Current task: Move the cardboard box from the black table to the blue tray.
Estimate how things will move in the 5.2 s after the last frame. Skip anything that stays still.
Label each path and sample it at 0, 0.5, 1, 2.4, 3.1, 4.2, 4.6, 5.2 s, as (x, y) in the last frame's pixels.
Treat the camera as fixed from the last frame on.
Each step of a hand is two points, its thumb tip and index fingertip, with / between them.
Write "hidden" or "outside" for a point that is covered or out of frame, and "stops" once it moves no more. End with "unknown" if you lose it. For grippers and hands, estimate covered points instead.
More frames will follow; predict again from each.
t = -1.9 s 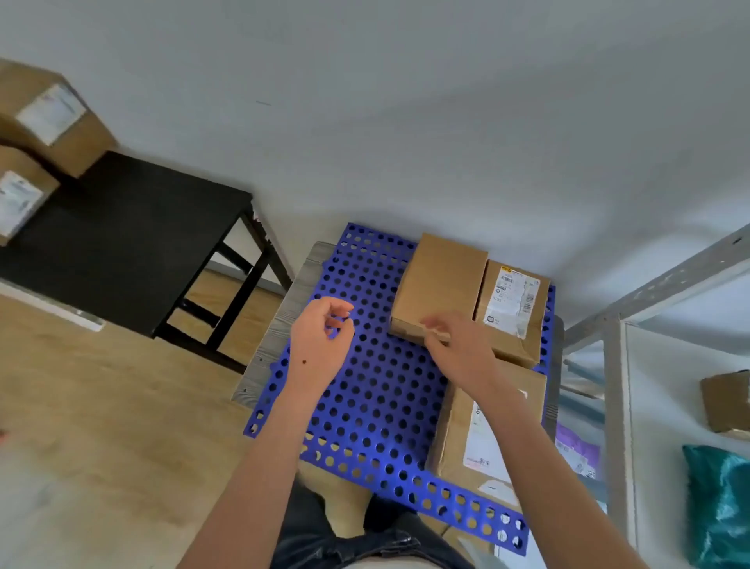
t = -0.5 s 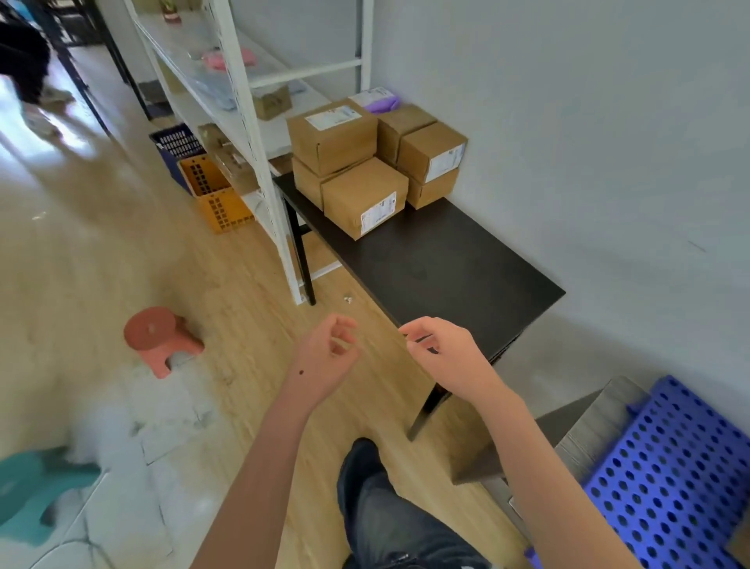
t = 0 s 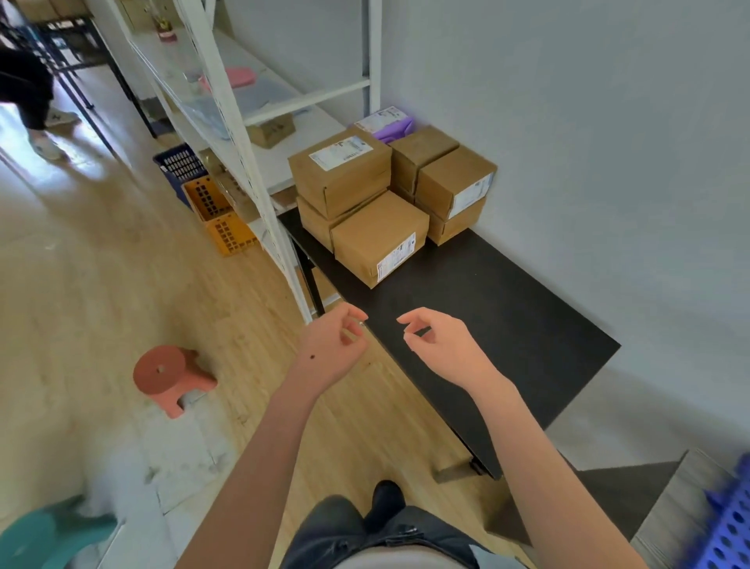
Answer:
plain-topped cardboard box with side label: (381, 237) (381, 237) (388, 246) (398, 252) (450, 243) (560, 407) (647, 568) outside
left hand: (365, 335)/(367, 319) (353, 273)/(354, 259) (345, 250)/(337, 221) (350, 223)/(357, 225) (387, 214)/(403, 198) (483, 337)/(527, 328) (567, 511)/(614, 484) outside
right hand: (404, 333)/(396, 319) (379, 270)/(375, 259) (370, 258)/(384, 243) (392, 248)/(409, 255) (425, 234)/(460, 243) (516, 430)/(577, 437) outside outside

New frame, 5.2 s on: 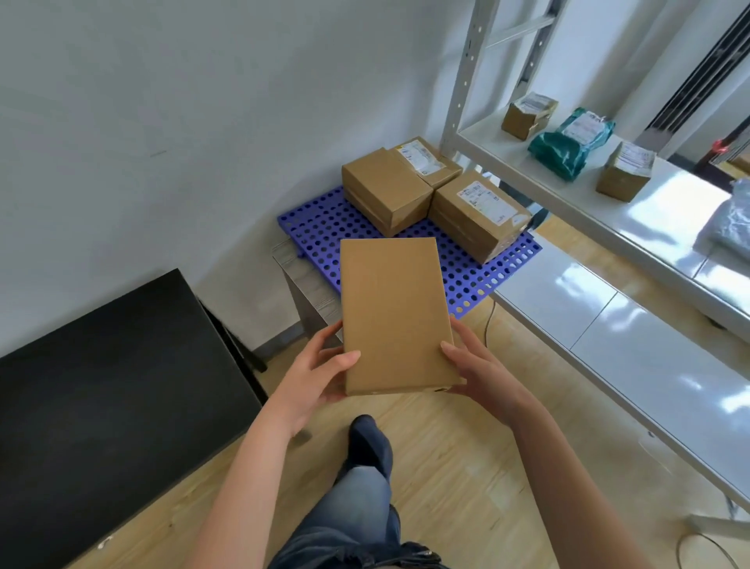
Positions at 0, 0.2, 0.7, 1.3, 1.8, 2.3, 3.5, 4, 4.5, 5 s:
plain-topped cardboard box with side label: (396, 314) (407, 282) (408, 235) (444, 230) (462, 233) (458, 235) (447, 231) stops
left hand: (364, 355)/(351, 323) (373, 311)/(363, 289) (389, 264)/(371, 244) (439, 256)/(403, 244) (443, 246)/(425, 251) (443, 258)/(419, 253) (441, 247)/(406, 247) (424, 249)/(414, 243) (405, 277)/(406, 268) (359, 374)/(357, 366)
right hand: (438, 345)/(436, 313) (443, 314)/(444, 284) (441, 255)/(438, 237) (463, 228)/(461, 232) (482, 223)/(475, 223) (475, 233)/(459, 216) (489, 216)/(486, 185) (475, 202)/(469, 172) (441, 222)/(423, 207) (393, 279)/(374, 274)

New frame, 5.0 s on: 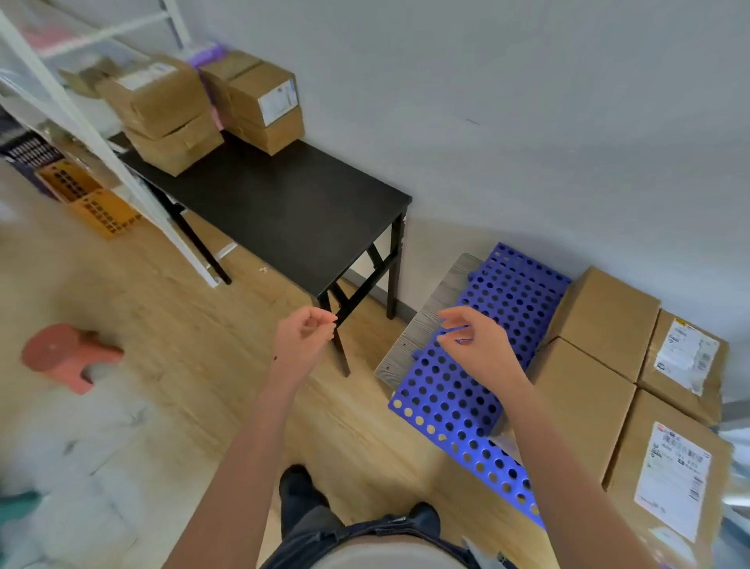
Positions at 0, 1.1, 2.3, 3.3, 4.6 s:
cardboard box with blue-marked label: (154, 95) (154, 95) (163, 97) (198, 124) (214, 106)
left hand: (332, 328)/(335, 322) (110, 204)/(109, 196) (87, 67)/(89, 54) (124, 92)/(130, 92) (106, 71)/(132, 51)
right hand: (440, 336)/(438, 316) (184, 204)/(177, 188) (124, 89)/(128, 75) (130, 101)/(178, 105) (115, 65)/(175, 76)

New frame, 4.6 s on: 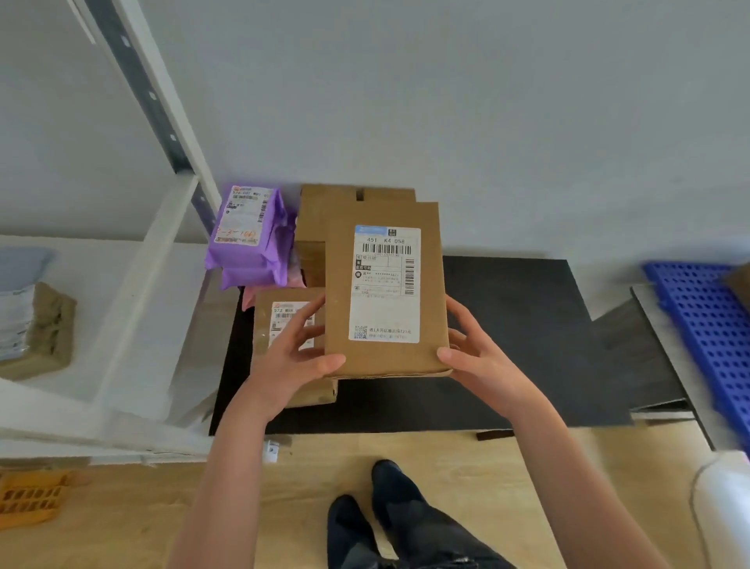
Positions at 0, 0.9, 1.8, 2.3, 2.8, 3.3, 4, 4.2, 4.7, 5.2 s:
cardboard box with blue-marked label: (386, 289) (601, 363) outside outside outside outside outside outside (745, 298) (739, 294)
left hand: (346, 361)/(328, 297) (551, 395)/(531, 351) outside outside outside outside outside/(730, 287) outside/(726, 292) outside/(717, 298) outside/(717, 292)
right hand: (427, 354)/(429, 298) (655, 413)/(632, 377) outside outside outside outside outside outside outside outside

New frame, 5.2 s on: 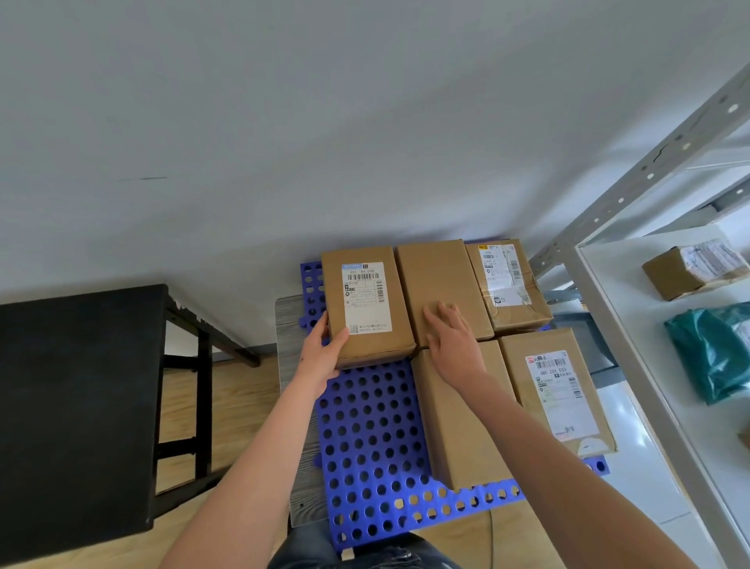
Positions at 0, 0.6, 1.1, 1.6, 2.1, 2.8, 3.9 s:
left hand: (348, 329)/(326, 310) (340, 333)/(315, 314) (268, 425)/(275, 420) outside/(41, 563) outside outside outside
right hand: (431, 332)/(430, 305) (421, 337)/(419, 308) (353, 383)/(334, 367) (190, 485)/(160, 478) outside outside outside

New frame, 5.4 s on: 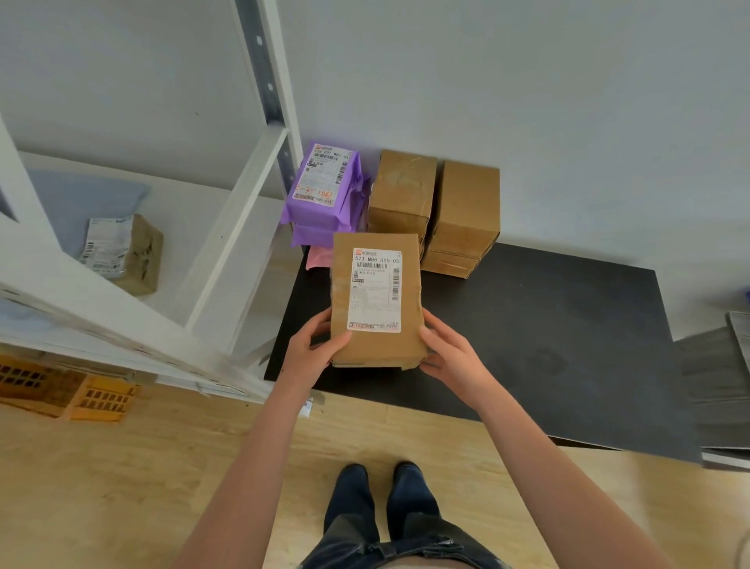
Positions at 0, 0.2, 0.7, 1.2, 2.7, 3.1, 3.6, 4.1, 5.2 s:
cardboard box with red-marked label: (376, 298) (397, 288) (446, 287) (495, 320) outside outside outside outside outside
left hand: (353, 330)/(339, 305) (372, 325)/(356, 295) (412, 328)/(397, 284) (446, 361)/(444, 307) outside outside outside outside outside
right hand: (414, 330)/(420, 311) (442, 330)/(444, 301) (496, 343)/(505, 307) (540, 408)/(543, 347) outside outside outside outside outside

